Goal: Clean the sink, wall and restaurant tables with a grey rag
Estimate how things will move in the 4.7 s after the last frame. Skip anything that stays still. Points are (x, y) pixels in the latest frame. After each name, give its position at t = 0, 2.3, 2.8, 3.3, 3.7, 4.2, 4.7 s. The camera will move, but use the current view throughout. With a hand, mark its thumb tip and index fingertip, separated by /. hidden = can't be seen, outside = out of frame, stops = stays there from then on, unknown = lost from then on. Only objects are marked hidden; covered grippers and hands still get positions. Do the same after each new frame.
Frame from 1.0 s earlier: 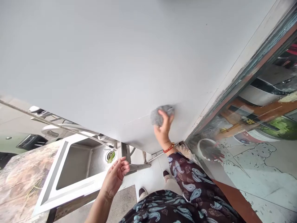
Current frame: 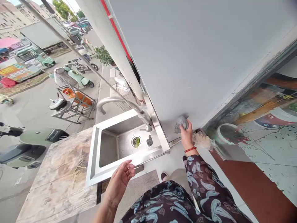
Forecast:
grey rag: (181, 123) outside hidden hidden hidden outside hidden
right hand: (181, 122)/(186, 116) outside unknown

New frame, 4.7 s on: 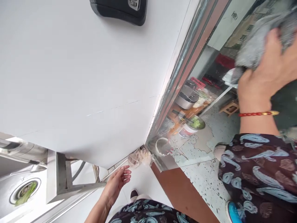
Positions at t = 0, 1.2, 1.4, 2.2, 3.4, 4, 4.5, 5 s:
grey rag: (260, 42) (169, 89) (157, 91) (112, 120) (115, 114) (68, 130) (111, 162) (80, 151)
left hand: (128, 167)/(129, 166) (111, 175)/(113, 175) (108, 177)/(108, 177) (107, 174)/(108, 176) (56, 216)/(67, 211) outside outside outside
right hand: (190, 118)/(185, 114) (174, 99)/(168, 89) (162, 101)/(158, 91) (123, 123)/(110, 121) (113, 119)/(110, 107) (74, 139)/(61, 126) (112, 155)/(115, 148) unknown

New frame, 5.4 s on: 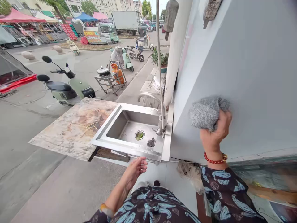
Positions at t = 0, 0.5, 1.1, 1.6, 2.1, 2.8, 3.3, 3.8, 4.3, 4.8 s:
grey rag: (207, 113) (167, 141) (146, 153) (90, 142) (103, 136) (102, 140) (126, 119) (120, 122) (145, 107) (135, 105)
left hand: (142, 157)/(145, 158) (134, 153)/(137, 155) (88, 149)/(92, 150) (70, 154)/(74, 154) (69, 151)/(72, 151) (89, 133)/(92, 133) (122, 118)/(126, 119) (121, 118)/(123, 121) (109, 118)/(112, 121) (102, 119)/(105, 122)
right hand: (200, 120)/(206, 111) (174, 150)/(164, 140) (146, 159)/(146, 150) (96, 143)/(90, 136) (110, 130)/(103, 128) (108, 139)/(102, 138) (124, 123)/(130, 118) (120, 126)/(126, 117) (145, 108)/(149, 107) (130, 108)/(131, 105)

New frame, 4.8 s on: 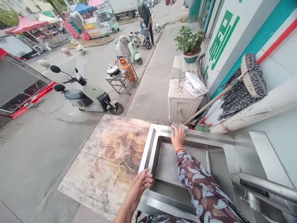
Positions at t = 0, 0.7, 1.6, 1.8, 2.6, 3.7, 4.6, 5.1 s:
grey rag: (178, 128) (151, 187) (187, 193) (192, 189) (212, 175) (201, 184) (195, 175) (198, 177)
metal faucet lever: (248, 201) (248, 201) (248, 201) (248, 201) (241, 191) (243, 201) stops
left hand: (146, 173)/(148, 171) (144, 176)/(145, 172) (182, 179)/(180, 181) unknown
right hand: (173, 134)/(171, 128) (157, 189)/(152, 184) (239, 204)/(224, 185) (241, 206)/(230, 183) (221, 196)/(217, 182) (217, 176)/(212, 168) (192, 184)/(188, 181) (198, 183)/(191, 176)

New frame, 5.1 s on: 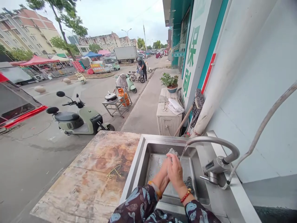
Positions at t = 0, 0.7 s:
grey rag: (172, 155) (179, 166)
right hand: (171, 159)/(168, 155) (190, 150)/(189, 144)

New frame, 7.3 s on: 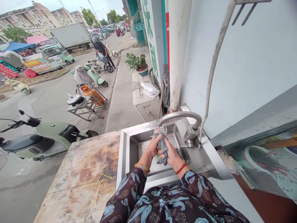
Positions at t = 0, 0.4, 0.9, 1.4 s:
grey rag: (162, 146) (156, 150) (157, 153) (159, 154)
right hand: (165, 137)/(160, 143) (175, 147)/(173, 148) (180, 143)/(176, 144) (156, 146)/(155, 142)

